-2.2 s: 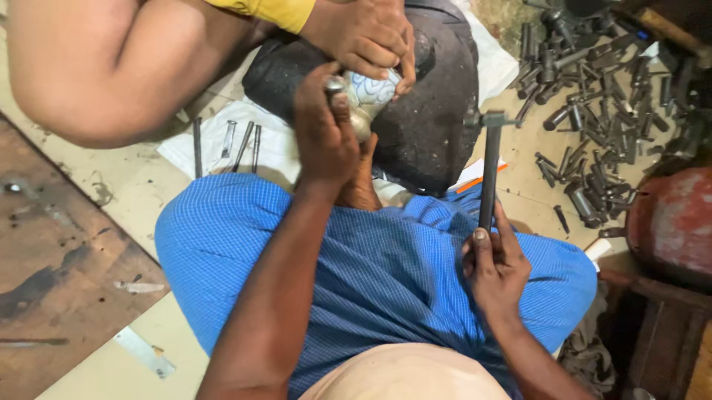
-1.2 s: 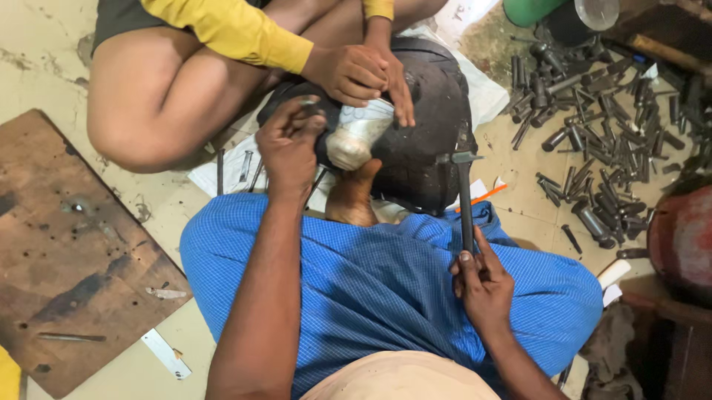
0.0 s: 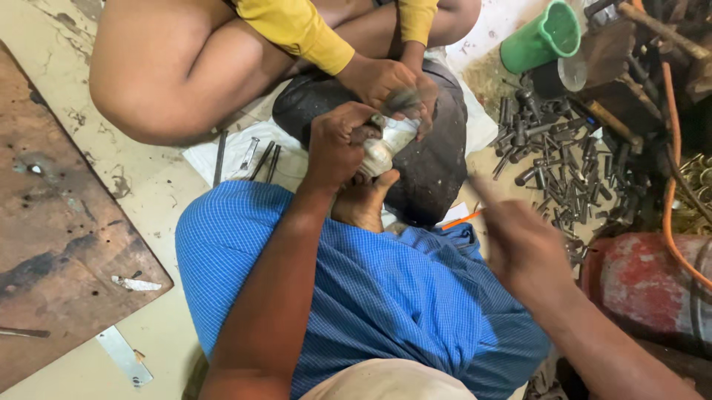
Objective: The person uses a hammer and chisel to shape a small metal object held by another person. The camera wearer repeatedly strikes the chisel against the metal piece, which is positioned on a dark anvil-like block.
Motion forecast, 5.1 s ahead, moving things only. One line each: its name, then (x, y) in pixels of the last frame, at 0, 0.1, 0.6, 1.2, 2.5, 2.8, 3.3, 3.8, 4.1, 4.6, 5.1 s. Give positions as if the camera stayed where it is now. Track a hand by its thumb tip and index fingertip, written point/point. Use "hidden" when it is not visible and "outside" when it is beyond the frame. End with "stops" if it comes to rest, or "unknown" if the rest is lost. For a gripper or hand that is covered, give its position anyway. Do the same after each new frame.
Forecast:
dark-handled metal hammer: (447, 150) (447, 139) (463, 162) (447, 176) (456, 180) (452, 198) (476, 178) (478, 122) (431, 132) (482, 174) (472, 178)
small steel chisel: (375, 122) (374, 123) (375, 128) (383, 132) (395, 124) (317, 97) (353, 105) (353, 101) (358, 107) (371, 117) (373, 123)
left hand: (375, 126)/(377, 115) (374, 126)/(376, 112) (373, 131)/(376, 118) (380, 130)/(384, 121) (380, 158)/(388, 133) (334, 101)/(327, 90) (351, 108)/(358, 102) (353, 110)/(361, 109) (364, 106)/(367, 100) (370, 118)/(371, 113) (367, 130)/(374, 120)
right hand: (502, 212)/(499, 172) (496, 214)/(494, 170) (492, 223)/(500, 191) (482, 237)/(486, 213) (452, 234)/(468, 214) (448, 249)/(458, 229) (472, 243)/(488, 216) (513, 218)/(527, 182) (478, 218)/(473, 172) (476, 227)/(493, 196) (464, 231)/(482, 207)

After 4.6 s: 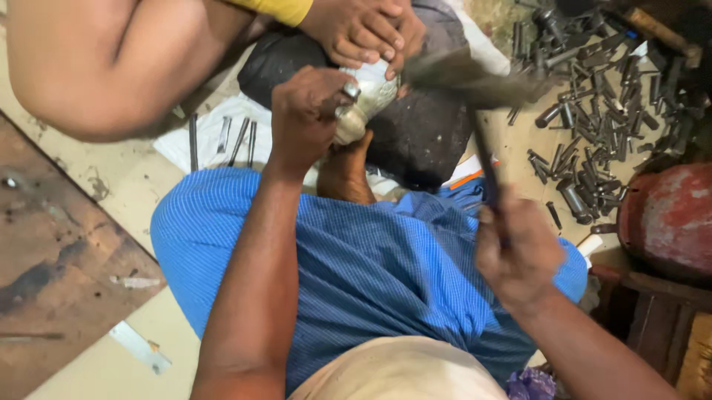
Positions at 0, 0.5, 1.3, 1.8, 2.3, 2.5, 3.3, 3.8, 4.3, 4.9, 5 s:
dark-handled metal hammer: (482, 144) (474, 147) (459, 158) (451, 178) (437, 145) (435, 148) (447, 151) (463, 144) (435, 123) (422, 141) (442, 140)
small steel chisel: (348, 92) (353, 98) (367, 112) (368, 115) (320, 89) (300, 68) (293, 57) (314, 68) (326, 72) (333, 89) (333, 89)
left hand: (347, 94)/(349, 87) (347, 107)/(352, 94) (353, 124)/(363, 102) (349, 125)/(361, 111) (325, 88)/(323, 65) (310, 71)/(308, 61) (306, 79)/(306, 50) (319, 82)/(325, 71) (332, 81)/(329, 68) (333, 95)/(338, 77) (330, 99)/(336, 83)
right hand: (480, 204)/(494, 171) (470, 208)/(485, 182) (453, 206)/(465, 187) (441, 210)/(451, 190) (444, 200)/(451, 178) (442, 202)/(446, 180) (442, 209)/(451, 185) (467, 217)/(481, 172) (444, 208)/(466, 146) (427, 219)/(447, 184) (433, 214)/(457, 185)

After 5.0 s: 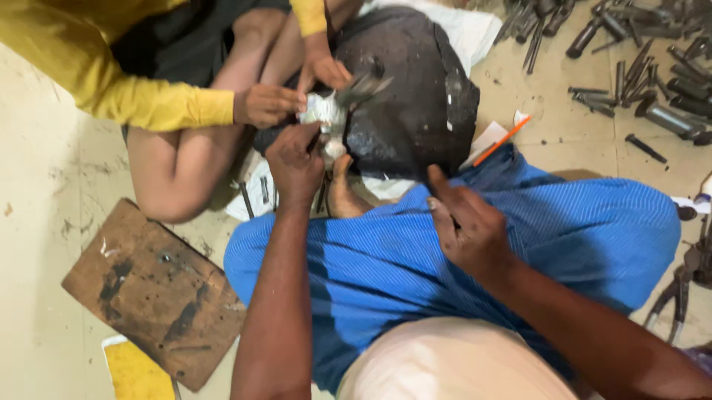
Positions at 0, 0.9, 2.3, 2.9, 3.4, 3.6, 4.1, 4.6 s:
dark-handled metal hammer: (400, 136) (397, 165) (411, 168) (412, 171) (412, 170) (414, 168) (432, 139) (479, 53)
small steel chisel: (323, 131) (343, 126) (278, 169) (308, 160) (322, 157) (289, 153) (328, 120) (336, 114)
engraved silver vessel: (328, 122) (328, 122) (328, 122) (333, 128) (342, 123) stops
left hand: (326, 138)/(321, 127) (338, 158)/(337, 129) (303, 154)/(287, 166) (351, 147)/(317, 168) (356, 147)/(326, 166) (309, 147)/(300, 151) (339, 126)/(326, 114) (344, 123)/(337, 114)
right hand: (428, 201)/(428, 169) (422, 218)/(427, 189) (421, 215)/(422, 184) (421, 218)/(422, 188) (422, 220)/(425, 188) (426, 220)/(427, 189) (469, 202)/(464, 170) (505, 147)/(507, 90)

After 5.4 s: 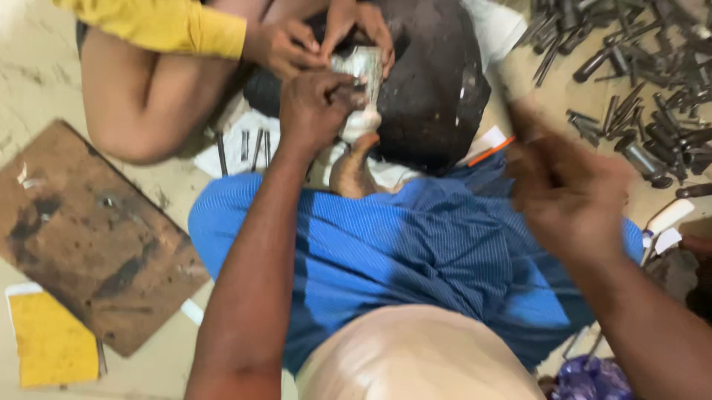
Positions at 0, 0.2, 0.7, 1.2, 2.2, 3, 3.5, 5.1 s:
dark-handled metal hammer: (495, 78) (420, 101) (513, 82) (434, 124) (438, 136) (462, 101) (436, 113) (509, 131)
small steel chisel: (358, 84) (358, 80) (365, 77) (369, 76) hidden (327, 76) (347, 83) hidden
right hand: (512, 152)/(518, 110) (487, 165)/(487, 127) (508, 165)/(519, 129) (476, 174)/(481, 140) (445, 191)/(455, 159) (483, 173)/(490, 128) (456, 174)/(459, 137) (468, 173)/(487, 142)

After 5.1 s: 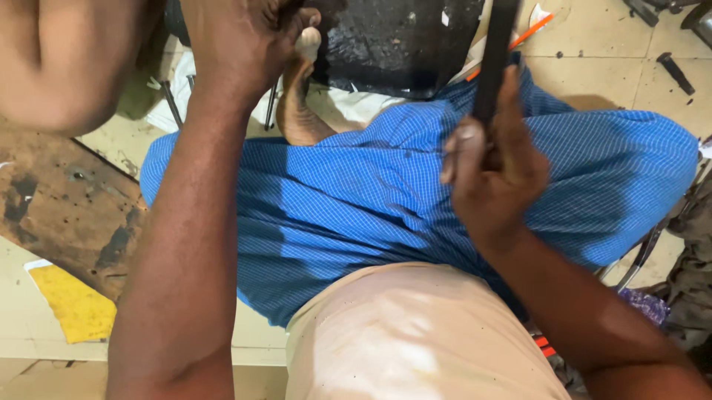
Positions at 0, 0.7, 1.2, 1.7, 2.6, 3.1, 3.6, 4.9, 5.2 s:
dark-handled metal hammer: (497, 50) (423, 61) (433, 51) (438, 49) outside outside outside (346, 40) (344, 43)
small steel chisel: hidden hidden hidden outside outside (235, 0) outside (255, 18) (247, 24)
engraved silver vessel: (308, 28) (308, 28) (293, 23) (276, 18) (133, 65) stops
left hand: (306, 16)/(291, 4) outside outside outside (238, 12)/outside (244, 7)/outside (251, 13)/outside (252, 28)/(246, 1) (257, 39)/(236, 4)
right hand: (445, 117)/(468, 71) (424, 129)/(436, 88) (432, 133)/(442, 92) (436, 129)/(449, 88) (433, 106)/(431, 34) (349, 66)/outside (344, 87)/(279, 35) (403, 120)/(390, 91) (410, 119)/(402, 94)

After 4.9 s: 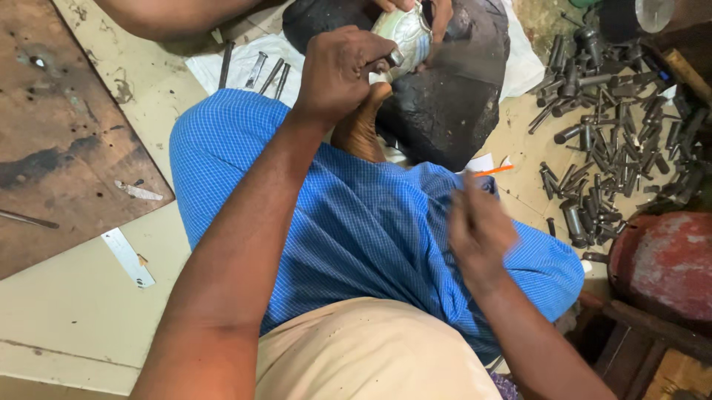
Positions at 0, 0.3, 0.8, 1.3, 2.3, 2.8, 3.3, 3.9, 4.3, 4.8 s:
dark-handled metal hammer: (461, 122) (446, 120) (452, 122) (488, 152) (501, 149) (499, 77) (489, 62) (463, 76) (466, 89) (514, 121)
small steel chisel: (392, 58) (395, 59) (398, 73) (357, 4) (339, 5) (371, 21) (376, 23) (386, 27) (387, 43) (397, 45)
left hand: (382, 61)/(396, 43) (392, 74)/(400, 42) (393, 81)/(400, 59) (363, 17)/outside (350, 16)/(348, 0) (374, 41)/(381, 26) (373, 36)/(383, 16) (378, 38)/(389, 25) (382, 44)/(388, 36) (390, 48)/(395, 35)
right hand: (464, 195)/(478, 173) (460, 196)/(473, 178) (447, 197)/(463, 176) (460, 214)/(475, 195) (476, 215)/(496, 191) (523, 173)/(540, 126) (529, 160)/(547, 108) (501, 164)/(509, 133) (499, 172)/(513, 142) (498, 181)/(518, 150)

